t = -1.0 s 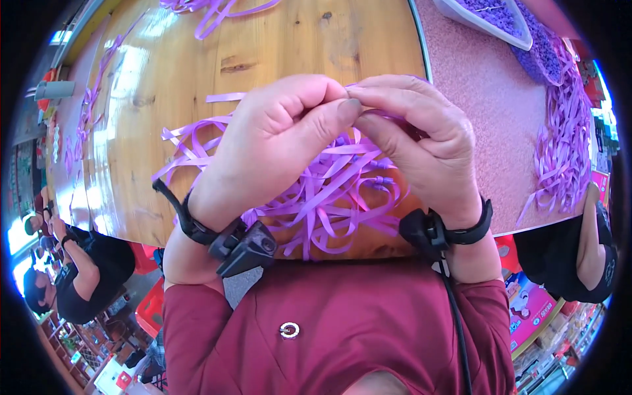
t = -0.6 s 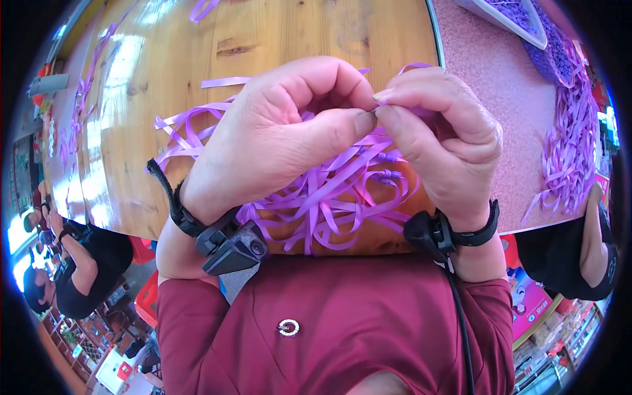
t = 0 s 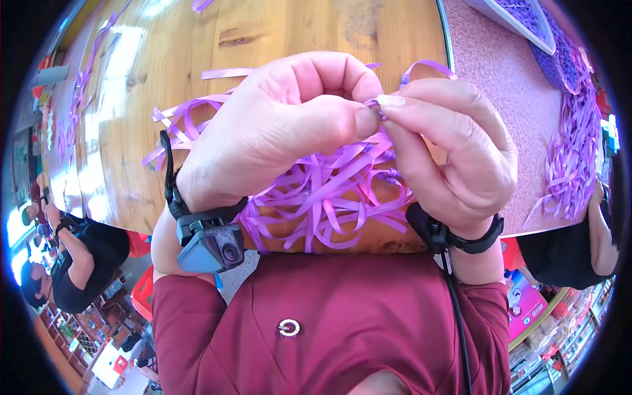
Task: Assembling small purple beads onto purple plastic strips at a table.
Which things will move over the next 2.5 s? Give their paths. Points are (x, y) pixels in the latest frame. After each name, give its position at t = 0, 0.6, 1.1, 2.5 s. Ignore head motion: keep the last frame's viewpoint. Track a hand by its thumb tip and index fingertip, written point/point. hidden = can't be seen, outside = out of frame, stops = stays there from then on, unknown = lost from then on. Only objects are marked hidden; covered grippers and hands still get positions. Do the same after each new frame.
small purple bead: (374, 106) (392, 102) (395, 113) hidden
left hand: (376, 113)/(374, 100) (376, 110)/(382, 90) (385, 102)/(387, 89) (402, 129)/(410, 93)
right hand: (400, 114)/(398, 103) (406, 108)/(409, 92) (412, 107)/(418, 98) (440, 125)/(440, 98)

